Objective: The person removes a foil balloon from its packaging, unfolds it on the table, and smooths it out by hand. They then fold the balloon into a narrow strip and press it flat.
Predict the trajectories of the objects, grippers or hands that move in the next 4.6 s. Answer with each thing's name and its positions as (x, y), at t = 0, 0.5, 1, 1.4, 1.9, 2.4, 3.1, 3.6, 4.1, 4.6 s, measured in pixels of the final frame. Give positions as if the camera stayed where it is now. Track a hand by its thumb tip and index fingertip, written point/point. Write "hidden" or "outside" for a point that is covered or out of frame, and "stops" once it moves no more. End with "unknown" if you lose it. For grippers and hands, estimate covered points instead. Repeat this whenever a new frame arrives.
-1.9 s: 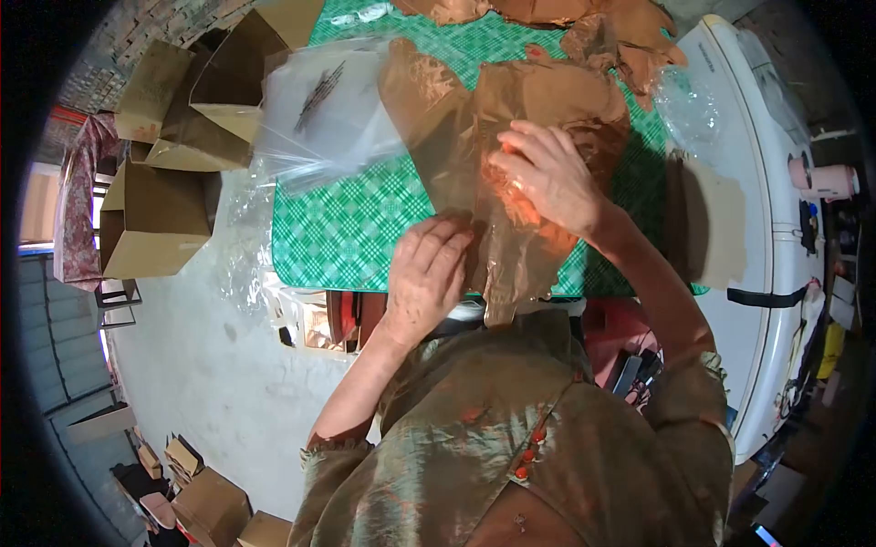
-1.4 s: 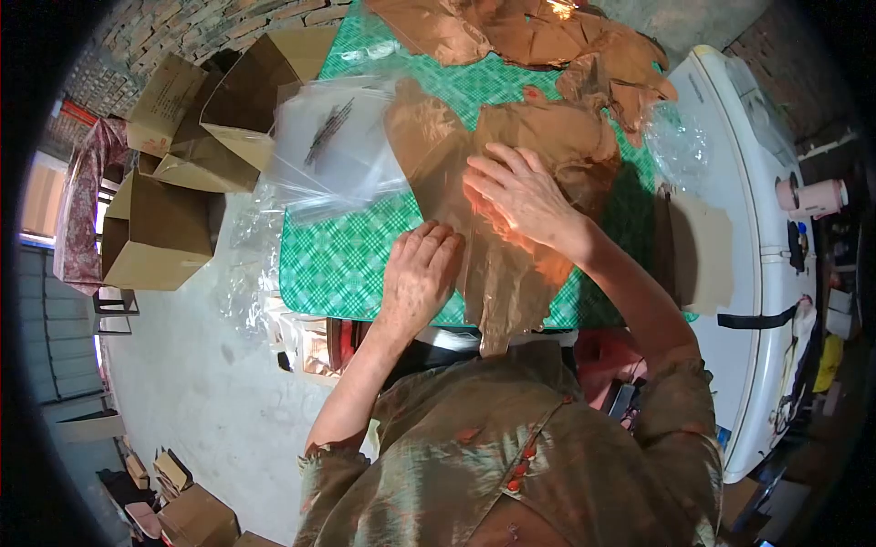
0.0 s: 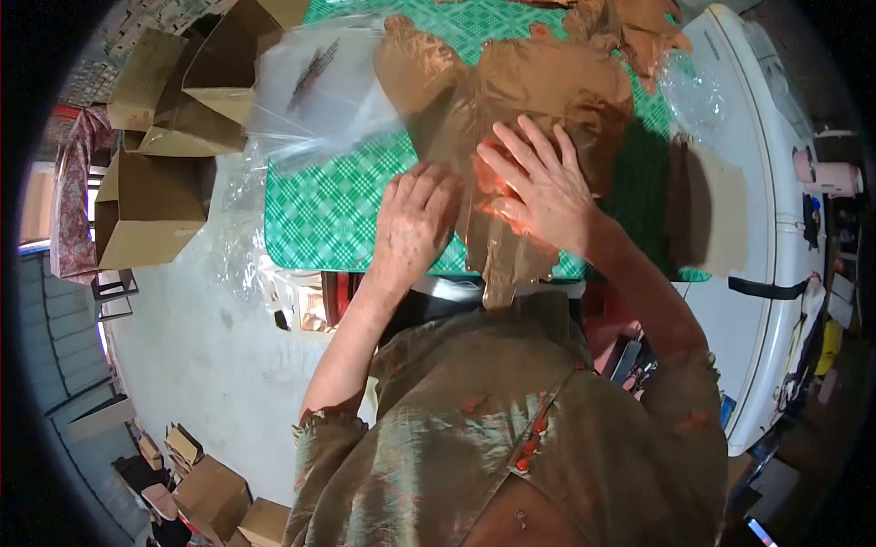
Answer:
copper foil balloon: (508, 139) (505, 144) (509, 131) (512, 127) (524, 127) (519, 130) (518, 126) (513, 127) stops
left hand: (449, 203)/(458, 178) (464, 234)/(467, 210) (478, 248)/(482, 216) (543, 249)/(544, 175) (547, 252)/(533, 170) (552, 209)/(533, 135) (527, 157)/(514, 107) (527, 158)/(516, 106) (526, 156)/(510, 107) (418, 154)/(387, 126)
right hand: (498, 207)/(487, 152) (497, 210)/(486, 160) (498, 207)/(488, 159) (495, 214)/(489, 157) (530, 166)/(528, 120) (535, 150)/(530, 110) (519, 120)/(510, 85) (576, 68)/(583, 41) (513, 103)/(502, 71) (506, 107)/(502, 72)

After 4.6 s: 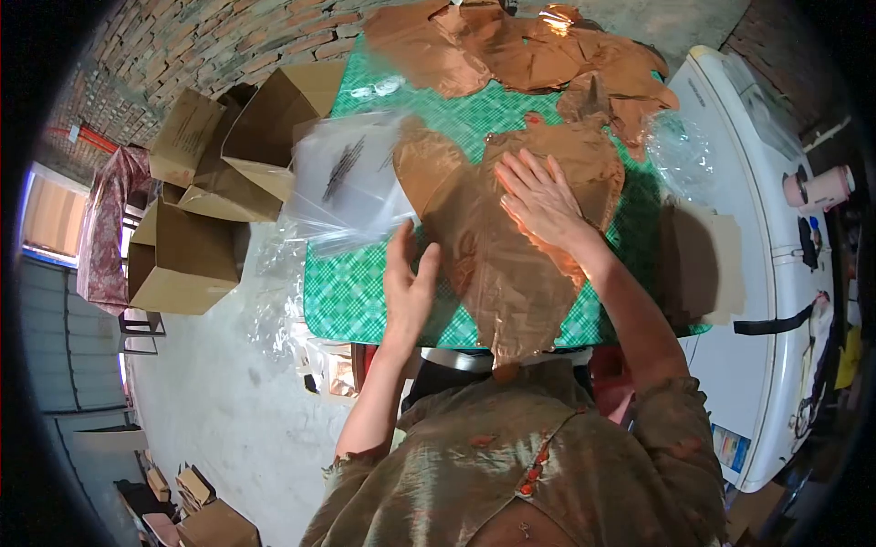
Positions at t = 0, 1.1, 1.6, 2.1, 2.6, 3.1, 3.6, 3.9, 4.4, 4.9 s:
copper foil balloon: (512, 223) (526, 222) (518, 222) (517, 223) (517, 222) (534, 221) (537, 225) stops
left hand: (433, 248)/(408, 223) (498, 203)/(462, 149) (456, 211)/(428, 175) (460, 214)/(430, 175) (467, 220)/(433, 171) (527, 245)/(536, 186) (485, 213)/(488, 179) (495, 213)/(488, 179) (494, 216)/(493, 175) (497, 217)/(497, 176)
right hand: (508, 199)/(503, 166) (508, 201)/(503, 164) (505, 201)/(501, 165) (503, 201)/(498, 165) (503, 200)/(499, 164) (505, 210)/(498, 173) (514, 213)/(507, 183) (515, 219)/(506, 188) (513, 210)/(502, 178) (535, 194)/(524, 168)

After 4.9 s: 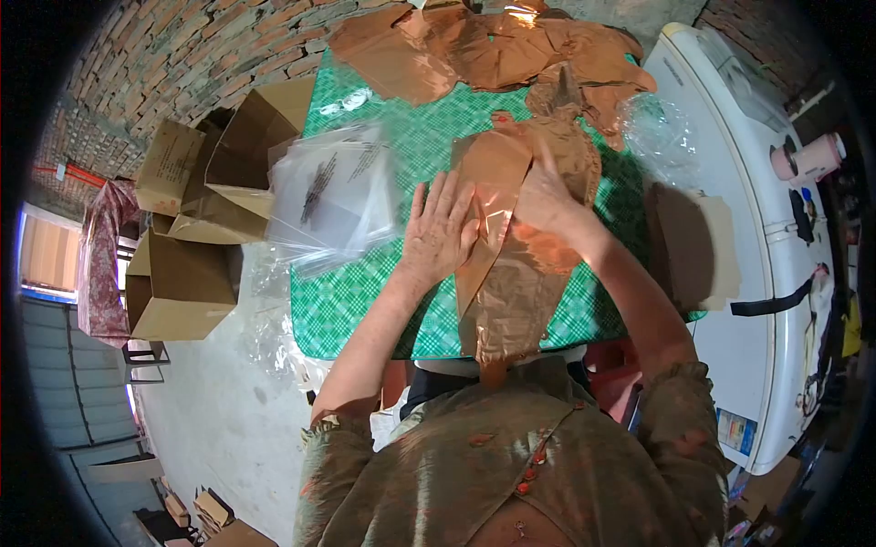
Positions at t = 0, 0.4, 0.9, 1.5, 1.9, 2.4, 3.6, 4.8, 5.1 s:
left hand: (472, 222)/(468, 182) (476, 227)/(470, 185) (478, 225)/(472, 185) (478, 233)/(472, 191) (483, 307)/(493, 264) (516, 220)/(502, 167) (527, 229)/(514, 185) (512, 222)/(512, 185) (509, 223)/(511, 185)
right hand: (510, 194)/(498, 169) (475, 218)/(466, 180) (507, 163)/(506, 129) (472, 187)/(454, 160) (470, 189)/(454, 160) (468, 202)/(453, 162) (561, 121)/(562, 98) (577, 130)/(583, 131) (554, 119)/(554, 133)

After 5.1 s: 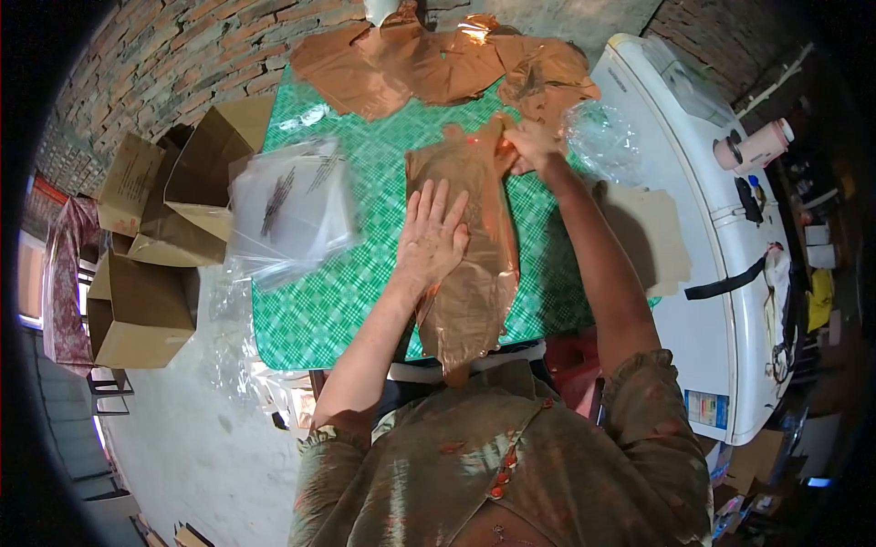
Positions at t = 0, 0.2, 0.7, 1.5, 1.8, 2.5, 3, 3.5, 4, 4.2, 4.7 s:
left hand: (461, 227)/(462, 191) (456, 232)/(454, 200) (456, 229)/(454, 202) (469, 239)/(458, 199) (459, 238)/(452, 196) (461, 243)/(438, 195) (468, 250)/(448, 193) (464, 256)/(441, 199) (463, 254)/(439, 191) (464, 251)/(440, 190) (454, 235)/(442, 205)
right hand: (501, 129)/(501, 142) (458, 121)/(462, 140) (505, 184)/(505, 165) (471, 209)/(476, 171) (487, 230)/(491, 190) (479, 321)/(480, 267) (511, 301)/(501, 277) (497, 233)/(490, 203) (469, 226)/(475, 189) stops

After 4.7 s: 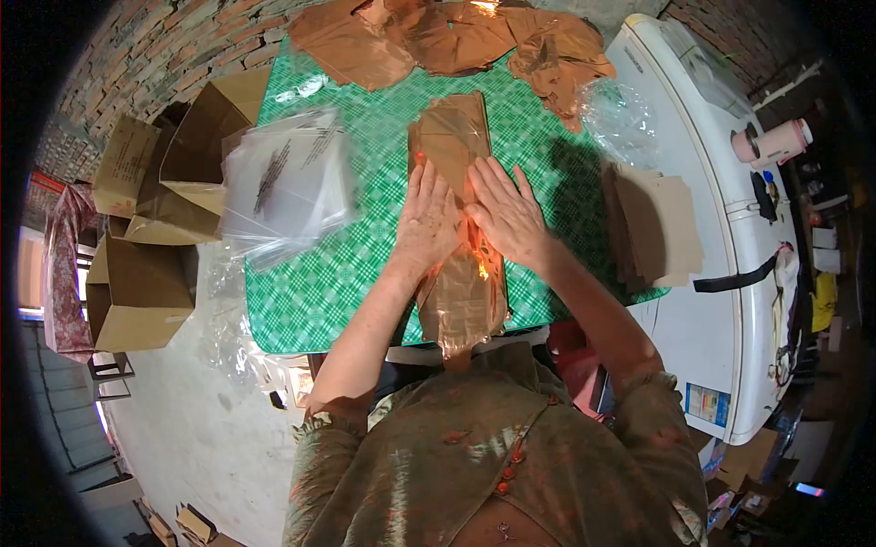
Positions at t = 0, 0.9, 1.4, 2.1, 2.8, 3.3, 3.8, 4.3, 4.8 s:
left hand: (459, 212)/(446, 180) (456, 196)/(448, 152) (453, 192)/(438, 146) (470, 195)/(464, 157) (471, 197)/(469, 158) (470, 199)/(472, 165) (470, 196)/(467, 157) (478, 160)/(474, 124) (473, 162)/(469, 128)
right hand: (471, 208)/(478, 167) (476, 210)/(470, 173) (470, 214)/(473, 187) (476, 208)/(473, 170) (481, 144)/(490, 115) (477, 145)/(485, 117) stops

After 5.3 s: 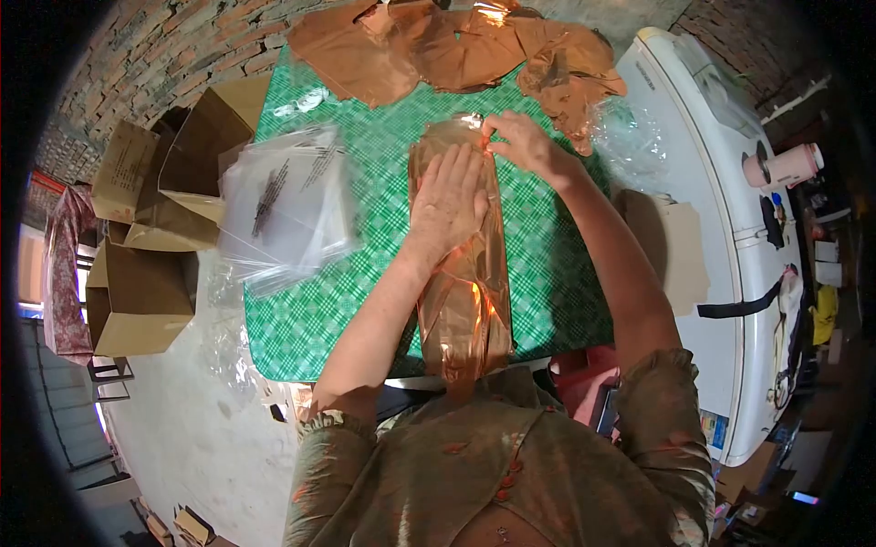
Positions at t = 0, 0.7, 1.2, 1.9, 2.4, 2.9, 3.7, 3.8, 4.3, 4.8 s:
left hand: (481, 190)/(474, 153) (481, 192)/(476, 153) (480, 190)/(476, 154) (497, 197)/(476, 152) (499, 198)/(477, 152) (495, 194)/(477, 152) stops
right hand: (491, 145)/(489, 135) (487, 114)/(490, 113) (504, 226)/(505, 218) (505, 322)/(502, 313) (503, 343)/(500, 329) (480, 377)/(483, 349) (478, 354)/(486, 333) (484, 331)/(487, 304) (498, 316)/(489, 301) (505, 264)/(501, 257)

